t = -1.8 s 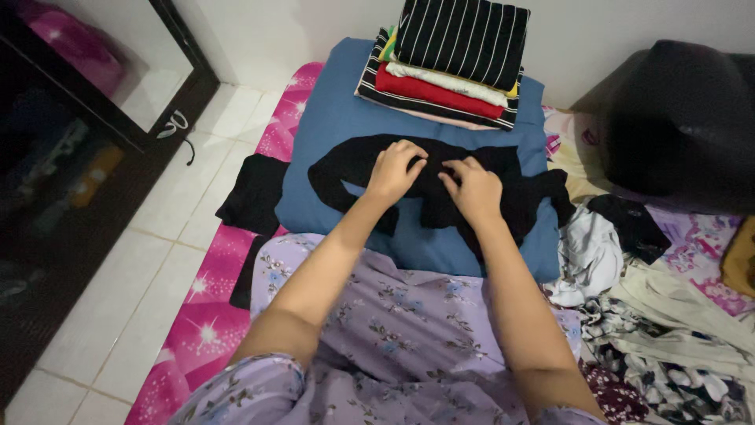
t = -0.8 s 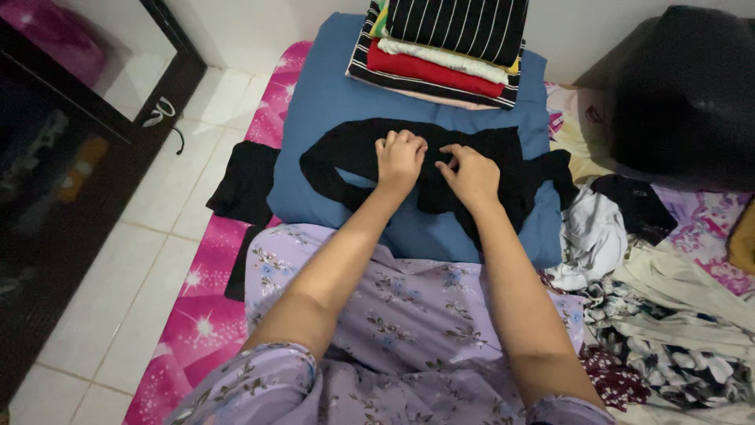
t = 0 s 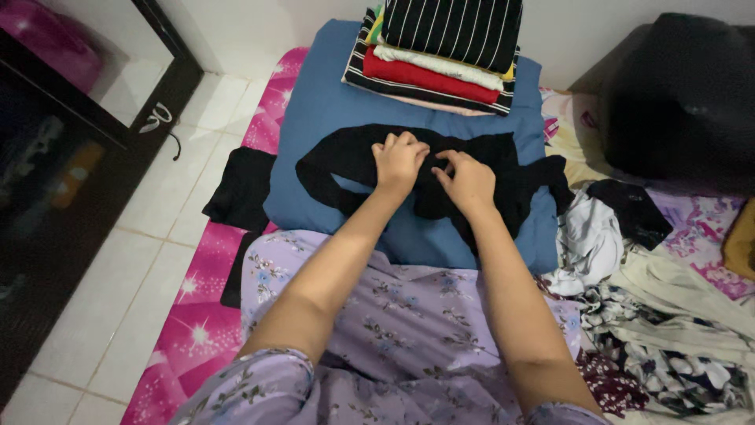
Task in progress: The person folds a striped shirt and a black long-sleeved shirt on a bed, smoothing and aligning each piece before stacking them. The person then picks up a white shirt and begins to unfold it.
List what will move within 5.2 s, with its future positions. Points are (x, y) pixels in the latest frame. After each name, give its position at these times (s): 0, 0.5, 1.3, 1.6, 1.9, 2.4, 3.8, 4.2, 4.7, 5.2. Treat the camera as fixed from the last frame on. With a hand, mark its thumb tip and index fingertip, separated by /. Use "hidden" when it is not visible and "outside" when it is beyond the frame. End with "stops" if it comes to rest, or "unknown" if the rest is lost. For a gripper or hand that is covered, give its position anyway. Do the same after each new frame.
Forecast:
black long-sleeved shirt: (429, 172) (422, 164) (421, 165) (443, 168) (464, 184) (467, 160) (493, 105) (428, 131) (444, 150) (467, 164)
left hand: (425, 153)/(425, 150) (381, 124)/(382, 125) (44, 126)/(56, 136) (344, 99)/(340, 92) (460, 155)/(448, 119) (405, 93)/(411, 80) (349, 11)/outside (306, 101)/(322, 66) (353, 162)/(359, 132) (389, 144)/(391, 120)
right hand: (434, 173)/(439, 158) (435, 171)/(440, 157) (437, 168)/(441, 153) (516, 132)/(530, 120) (538, 182)/(562, 183) (551, 166)/(561, 160) (678, 43)/(698, 23) (519, 168)/(523, 166) (407, 204)/(413, 184) (414, 182)/(417, 169)

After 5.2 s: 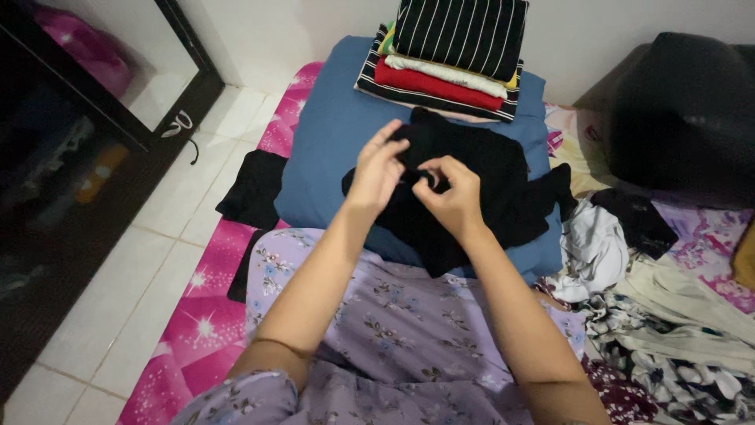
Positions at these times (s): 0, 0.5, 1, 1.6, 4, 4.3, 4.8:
black long-sleeved shirt: (472, 165) (475, 171) (468, 183) (443, 209) (430, 207) (441, 201) (457, 202)
left hand: (399, 146)/(401, 124) (320, 66)/(282, 27) (332, 40)/(277, 0) (443, 163)/(461, 106) (364, 43)/(344, 14) (365, 64)/(367, 71) (276, 49)/(284, 47)
right hand: (422, 180)/(424, 168) (422, 208)/(429, 199) (406, 238)/(407, 230) (471, 153)/(467, 149) (368, 3)/(372, 15) (377, 73)/(379, 59) (562, 225)/(568, 247)

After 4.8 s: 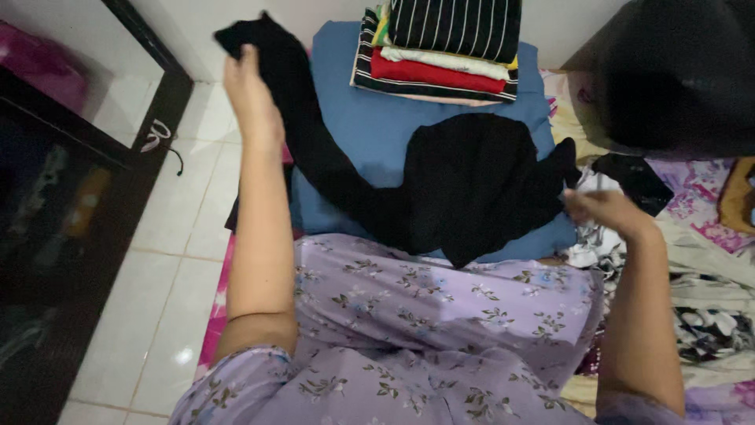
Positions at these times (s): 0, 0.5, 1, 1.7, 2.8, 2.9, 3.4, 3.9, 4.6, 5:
black long-sleeved shirt: (460, 183) (474, 183) (447, 175) (442, 195) (442, 189) (443, 189) (445, 186) (445, 180) (455, 183) (445, 168)
left hand: (253, 45)/(260, 42) (427, 112)/(436, 104) (424, 113)/(421, 92) (459, 136)/(452, 96) (430, 113)/(443, 108) (431, 115)/(445, 111) (435, 107)/(440, 99) (449, 35)/(444, 41) (470, 83)/(460, 40) (444, 36)/(421, 69)
right hand: (564, 192)/(570, 212) (558, 158)/(555, 168) (447, 199)/(448, 185) (524, 121)/(530, 121) (460, 121)/(471, 89) (457, 121)/(466, 94) (464, 107)/(491, 88) (470, 60)/(484, 39) (484, 22)/(498, 23) (515, 31)/(488, 46)

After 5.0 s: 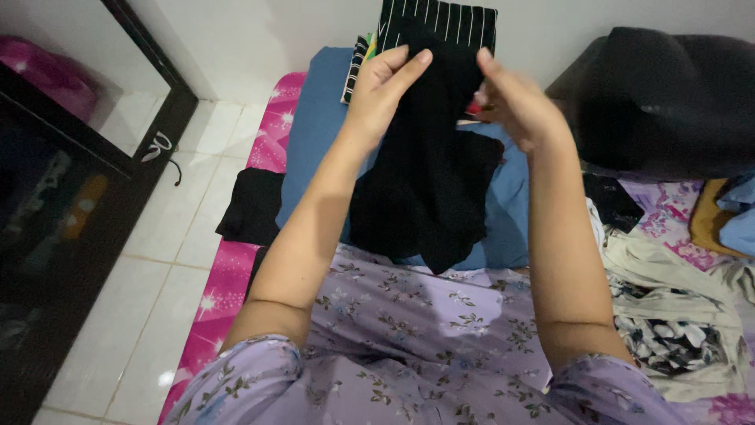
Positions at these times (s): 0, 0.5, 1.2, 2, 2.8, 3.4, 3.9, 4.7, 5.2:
black long-sleeved shirt: (427, 177) (429, 183) (425, 182) (428, 187) (374, 166) (387, 130) (420, 110) (370, 169) (384, 136)
left hand: (425, 58)/(405, 87) (439, 87)/(416, 104) (404, 82)/(415, 66) (408, 102)/(403, 78) outside outside unknown
right hand: (488, 58)/(466, 70) (475, 62)/(446, 70) (461, 92)/(483, 54) (422, 84)/(447, 47) (496, 171)/(496, 157) (514, 97)/(516, 87) (525, 205)/(525, 189) (442, 209)/(438, 197) (550, 161)/(553, 147)

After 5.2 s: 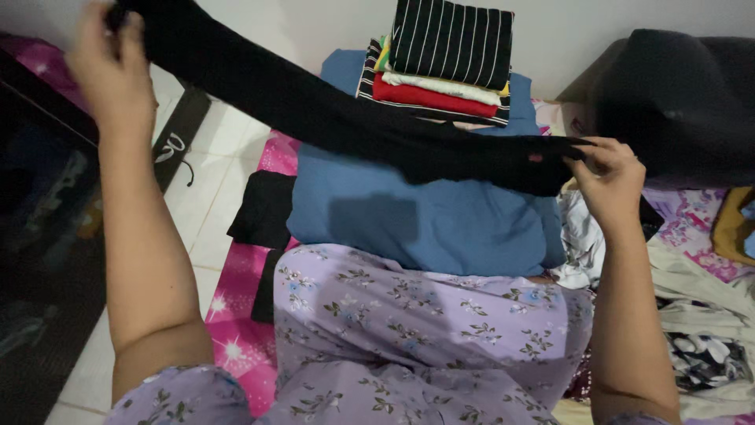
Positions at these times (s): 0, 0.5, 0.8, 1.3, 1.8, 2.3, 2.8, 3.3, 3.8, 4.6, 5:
black long-sleeved shirt: (395, 139) (425, 96) (373, 77) (404, 189) (433, 169) (432, 187) (427, 188) (425, 184) (436, 198) (470, 163) (468, 169)
left hand: (136, 27)/(121, 10) outside (14, 59)/outside (190, 170)/(197, 157) (472, 235)/(484, 209) (404, 135)/(404, 136) (407, 130)/(397, 127) (401, 135)/(377, 126) (396, 155)/(372, 131) (402, 159)/(391, 145) (405, 155)/(396, 138)
right hand: (565, 163)/(568, 149) (553, 97)/(551, 81) (561, 119)/(553, 103) (488, 226)/(482, 212) (447, 259)/(445, 206) (433, 314)/(428, 291) (414, 339)/(416, 301) (421, 310)/(423, 279) (510, 202)/(532, 200) (682, 57)/(690, 65) (679, 74)/(689, 79)

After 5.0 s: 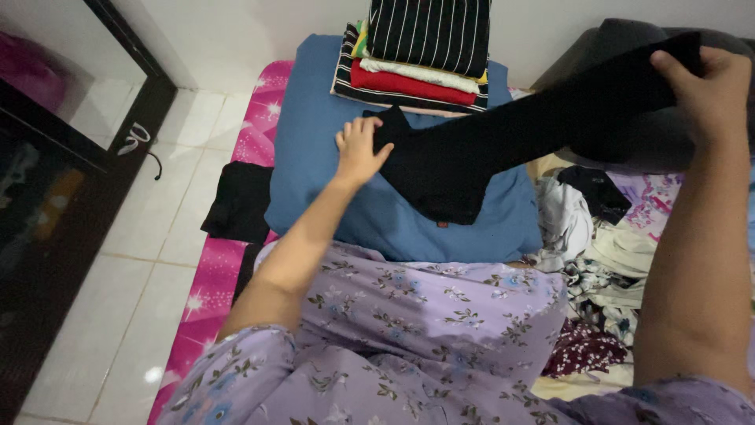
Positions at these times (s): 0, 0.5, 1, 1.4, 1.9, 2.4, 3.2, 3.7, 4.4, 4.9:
black long-sleeved shirt: (454, 159) (459, 161) (462, 169) (464, 168) (459, 187) (458, 181) (459, 178) (455, 181) (454, 179) (457, 169)
left hand: (391, 146)/(380, 128) (427, 190)/(428, 149) (440, 196)/(438, 152) (447, 207)/(452, 176) (409, 166)/(414, 140) (396, 151)/(400, 140) (387, 114)/(377, 93) (399, 161)/(400, 149) (403, 154)/(393, 150) (398, 134)/(385, 138)
right hand: (660, 61)/(669, 66) (673, 37)/(677, 35) (656, 110)/(663, 112) (668, 92)/(681, 100) (646, 284)/(640, 266) (664, 261)/(668, 250) (635, 277)/(641, 267) (663, 255)/(670, 241) (740, 125)/(738, 137) (697, 146)/(710, 138)

